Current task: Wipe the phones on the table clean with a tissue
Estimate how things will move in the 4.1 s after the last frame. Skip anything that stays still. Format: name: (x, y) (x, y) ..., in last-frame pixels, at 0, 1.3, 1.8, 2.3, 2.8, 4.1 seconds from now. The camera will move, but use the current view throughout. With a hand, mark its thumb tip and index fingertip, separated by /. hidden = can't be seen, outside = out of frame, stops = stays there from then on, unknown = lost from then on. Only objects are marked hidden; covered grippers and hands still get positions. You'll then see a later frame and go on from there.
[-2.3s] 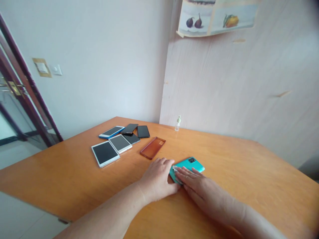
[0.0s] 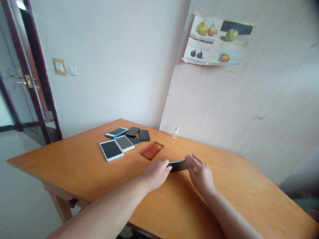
left hand: (171, 167)/(168, 171) (170, 168)/(168, 172) (170, 167)/(167, 170) (171, 166)/(167, 169) (171, 165)/(168, 168) (168, 161)/(167, 156)
right hand: (188, 163)/(184, 158) (177, 162)/(172, 161) (176, 161)/(172, 160) (177, 161)/(172, 158) (192, 156)/(188, 156) (188, 156)/(186, 158)

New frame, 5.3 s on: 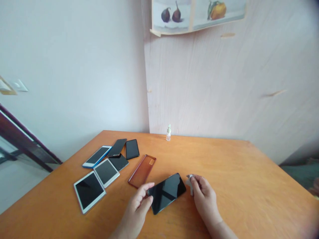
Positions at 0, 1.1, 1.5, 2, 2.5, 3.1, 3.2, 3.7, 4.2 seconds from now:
teal smartphone: (167, 193) (173, 166) (176, 167) stops
crumpled white tissue: (190, 183) (195, 179) (195, 179) (183, 169) (175, 170) (176, 164) (170, 178) (177, 156) (180, 155)
left hand: (152, 196)/(153, 185) (163, 171)/(164, 165) (170, 177)/(167, 169) (173, 183)/(165, 170) (172, 185)/(166, 170) stops
right hand: (192, 179)/(190, 180) (196, 171)/(195, 176) (197, 172)/(195, 176) (187, 168)/(185, 168) (182, 178)/(175, 171) (180, 178)/(175, 168) (178, 184)/(170, 173) (178, 169)/(174, 161) (176, 168)/(173, 161)

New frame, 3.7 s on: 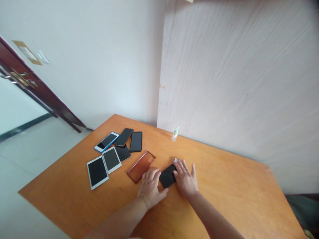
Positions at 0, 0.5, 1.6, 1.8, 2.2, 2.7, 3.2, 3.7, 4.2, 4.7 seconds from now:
crumpled white tissue: (176, 161) (180, 162) (172, 164) (172, 168) (173, 173) (169, 181) (183, 168) (169, 172) (169, 167) (177, 163)
right hand: (174, 175)/(173, 166) (172, 174)/(172, 165) (170, 177)/(170, 166) (167, 184)/(168, 170) (171, 189)/(171, 176) (169, 193)/(167, 180) (176, 183)/(175, 173) (169, 187)/(167, 176) (170, 176)/(167, 168) (169, 177)/(168, 168)

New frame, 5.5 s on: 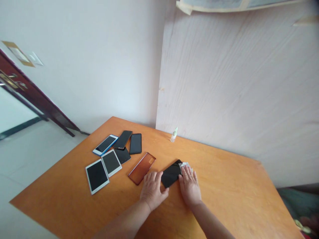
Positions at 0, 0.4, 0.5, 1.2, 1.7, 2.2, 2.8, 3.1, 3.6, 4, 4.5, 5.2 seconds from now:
teal smartphone: (172, 173) (173, 173) (174, 173) (173, 174) (174, 173) (173, 174) (172, 173) (181, 167) (182, 168) (182, 168) (182, 168) (184, 169)
crumpled white tissue: (184, 166) (182, 166) (170, 173) (173, 163) (166, 170) (177, 170) (182, 165) (191, 164) (184, 167) (182, 166) (177, 164) (193, 168)
left hand: (165, 189)/(164, 174) (165, 189)/(164, 175) (166, 189)/(163, 174) (164, 188)/(163, 173) (163, 187)/(163, 173) (164, 188)/(163, 175) (163, 186)/(163, 173) (170, 178)/(171, 165) (170, 178)/(172, 164) (170, 178)/(171, 164) (170, 176)/(171, 164) (172, 177)/(175, 166)
right hand: (178, 181)/(177, 170) (176, 182)/(175, 171) (171, 188)/(169, 177) (171, 175)/(169, 167) (168, 180)/(164, 171) (176, 184)/(172, 174) (181, 176)/(179, 166) (186, 174)/(185, 166) (181, 179)/(180, 170) (179, 177)/(178, 168) (177, 170)/(175, 162) (186, 178)/(187, 169)

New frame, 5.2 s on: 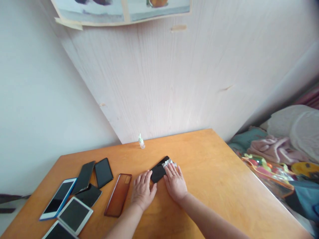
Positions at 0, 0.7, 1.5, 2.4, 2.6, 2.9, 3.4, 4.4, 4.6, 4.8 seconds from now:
teal smartphone: (161, 170) (174, 191) stops
crumpled white tissue: (168, 164) (181, 192) (178, 193) (189, 189) (168, 195) (174, 188) (166, 185) (182, 175) (168, 187) (189, 185)
left hand: (153, 184)/(152, 172) (162, 203)/(162, 186) stops
right hand: (166, 176)/(164, 168) (175, 207)/(176, 194) (175, 207)/(174, 194) (177, 201)/(179, 190) (164, 210)/(164, 196) (169, 203)/(170, 191) (164, 195)/(164, 184) (173, 185)/(175, 175) (166, 198)/(165, 186) (178, 196)/(180, 185)

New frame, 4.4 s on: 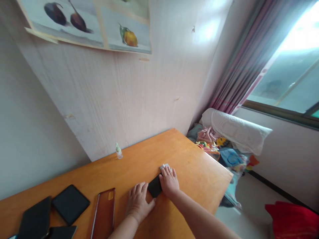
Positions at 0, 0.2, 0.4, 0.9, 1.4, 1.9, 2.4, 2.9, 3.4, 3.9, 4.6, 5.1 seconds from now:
teal smartphone: (159, 183) (160, 182) (160, 183) (160, 183) (160, 183) (160, 183) (160, 182) (162, 187) stops
crumpled white tissue: (164, 167) (155, 183) (171, 173) (164, 180) (156, 184) (171, 179) (173, 180) (171, 177) (164, 185) (157, 198) (164, 193) (161, 193)
left hand: (151, 198)/(148, 185) (151, 198)/(148, 185) (152, 199)/(149, 185) (152, 198)/(148, 185) (151, 199)/(148, 185) (151, 199)/(148, 184) (149, 196)/(151, 185) (150, 198)/(154, 191) (153, 197)/(153, 195) stops
right hand: (159, 179)/(158, 171) (156, 193)/(152, 184) (164, 186)/(164, 177) (162, 195)/(160, 184) (157, 196)/(153, 187) (173, 190)/(167, 182) (174, 187)/(170, 184) (174, 174)/(172, 173) (167, 181)/(166, 182) (160, 189)/(158, 192) (165, 184)/(163, 186) (162, 184)/(161, 187)

